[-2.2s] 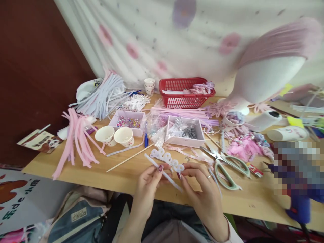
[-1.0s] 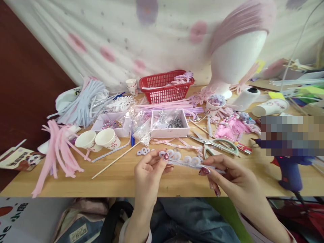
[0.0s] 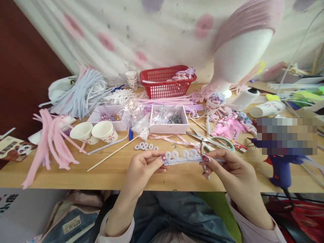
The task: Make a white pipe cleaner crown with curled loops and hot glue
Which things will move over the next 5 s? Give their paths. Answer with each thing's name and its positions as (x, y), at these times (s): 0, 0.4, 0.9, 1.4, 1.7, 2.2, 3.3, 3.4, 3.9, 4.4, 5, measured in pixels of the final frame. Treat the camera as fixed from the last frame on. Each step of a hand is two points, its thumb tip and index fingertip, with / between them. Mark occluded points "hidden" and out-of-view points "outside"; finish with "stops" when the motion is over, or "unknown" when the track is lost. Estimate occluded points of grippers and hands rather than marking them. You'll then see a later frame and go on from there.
white looped pipe cleaner: (182, 156) (184, 155) (181, 159) (179, 154) (178, 149) (179, 152) (192, 170) (191, 170) (187, 162) (180, 158) (177, 153)
straight white pipe cleaner: (188, 161) (190, 160) (186, 166) (182, 161) (183, 157) (183, 162) (196, 184) (195, 184) (191, 175) (187, 173) (183, 163)
left hand: (167, 157)/(167, 155) (170, 157)/(168, 154) (170, 158)/(167, 152) (169, 155)/(165, 148) (182, 156)/(173, 147) (178, 153)/(175, 153) (193, 162)/(192, 164) (192, 162)/(191, 163) (187, 153)/(185, 158) (183, 156)/(180, 163) (178, 152)/(174, 154)
right hand: (204, 156)/(206, 160) (204, 154)/(205, 158) (203, 166)/(201, 171) (193, 162)/(188, 156) (192, 159)/(190, 162) (188, 163)/(191, 169) (182, 147)/(182, 148) (181, 146)/(181, 148) (196, 147)/(187, 147) (192, 176)/(188, 178) (193, 175)/(184, 165)

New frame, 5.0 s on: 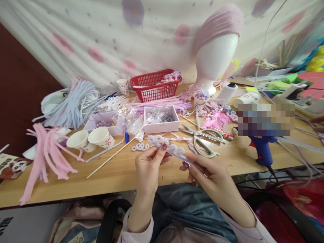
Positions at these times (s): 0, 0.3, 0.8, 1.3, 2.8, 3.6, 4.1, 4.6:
white looped pipe cleaner: (170, 147) (171, 147) (172, 150) (172, 150) (176, 142) (171, 146) stops
straight white pipe cleaner: (176, 155) (177, 156) (177, 159) (175, 155) (164, 155) (167, 155) (160, 148) (160, 150)
blue hot glue gun: (262, 142) (262, 142) (262, 142) (262, 142) (262, 142) (262, 142) (280, 141) hidden
left hand: (170, 144)/(167, 148) (169, 145)/(168, 148) (170, 146)/(168, 149) (172, 146)/(168, 149) (164, 149)/(164, 154) (163, 159)/(167, 166) (158, 156)/(160, 162) (160, 157)/(161, 161)
right hand: (186, 164)/(178, 157) (189, 160)/(185, 164) (189, 160)/(184, 157) (184, 157)/(185, 163) (187, 146)/(186, 148) (260, 151)/(279, 162) (262, 136)/(260, 143) unknown

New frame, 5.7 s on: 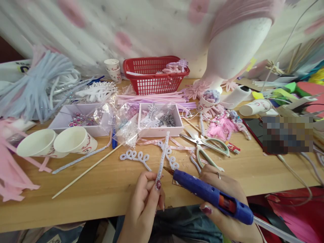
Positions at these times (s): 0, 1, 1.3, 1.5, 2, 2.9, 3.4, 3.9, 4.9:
blue hot glue gun: (213, 196) (209, 189) (208, 198) (208, 195) (212, 180) (213, 170) (216, 162) (218, 158) (217, 178)
right hand: (202, 205)/(200, 197) (192, 195)/(200, 194) (193, 205)/(203, 203) (193, 201)/(203, 201) (193, 182)/(201, 187) (193, 170)/(199, 179) (195, 160)/(200, 167) (196, 156)/(188, 148) (195, 178)/(196, 185)

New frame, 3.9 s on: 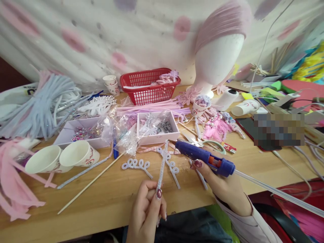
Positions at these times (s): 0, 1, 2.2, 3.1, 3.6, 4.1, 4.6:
straight white pipe cleaner: (162, 170) (161, 170) (160, 171) (161, 171) (155, 170) (149, 168) (152, 175)
blue hot glue gun: (206, 159) (206, 176) (206, 203) (205, 204) (265, 150) (261, 153) (261, 153)
right hand: (191, 159)/(184, 152) (192, 180)/(194, 187) (187, 204)/(203, 212) (187, 208)/(205, 214) (249, 142)/(248, 154) unknown

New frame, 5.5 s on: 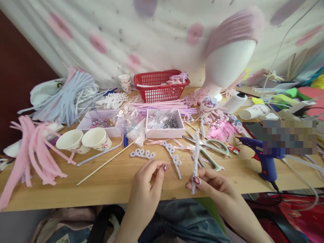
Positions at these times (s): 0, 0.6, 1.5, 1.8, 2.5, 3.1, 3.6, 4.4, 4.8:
white looped pipe cleaner: (174, 156) (171, 153) (159, 151) (161, 166) (171, 165) (174, 166) stops
straight white pipe cleaner: (196, 162) (209, 164) (193, 163) (185, 163) (186, 166) (186, 167) (186, 168) (185, 169) (184, 168)
left hand: (163, 164)/(169, 167) (167, 157)/(170, 160) (158, 153)/(158, 159) (160, 152)/(159, 155) (170, 150)/(170, 158) (171, 150)/(172, 159) (174, 154)/(175, 161) (174, 153)/(175, 168) (172, 154)/(172, 169)
right hand: (193, 178)/(193, 184) (212, 178)/(208, 187) (195, 178)/(194, 185) (187, 180)/(187, 186) (190, 186)/(190, 193) (189, 189)/(190, 197) (190, 191)/(191, 199) (189, 193)/(191, 201) (188, 190)/(190, 199)

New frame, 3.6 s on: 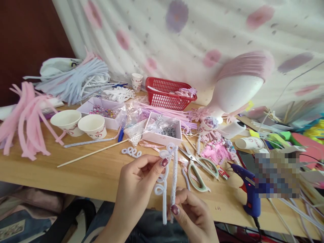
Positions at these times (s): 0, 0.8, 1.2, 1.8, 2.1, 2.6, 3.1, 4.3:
white looped pipe cleaner: (164, 174) (164, 177) (164, 175) (165, 167) (165, 169) (165, 169) (163, 167) (168, 167)
straight white pipe cleaner: (175, 180) (173, 180) (172, 178) (172, 174) (172, 175) (172, 175) (170, 176) (173, 173)
left hand: (167, 161)/(166, 169) (167, 160)/(164, 176) (165, 161)/(161, 176) (164, 178)/(156, 174) (161, 177)/(159, 176) (163, 177)/(163, 179) (158, 177)/(160, 180) (162, 180)/(163, 173)
right hand: (174, 204)/(171, 213) (172, 206)/(170, 216) (171, 202)/(171, 213) (172, 196)/(171, 206) (172, 197)/(172, 205) (171, 198)/(171, 205) (170, 198)/(169, 206) (171, 193)/(170, 201)

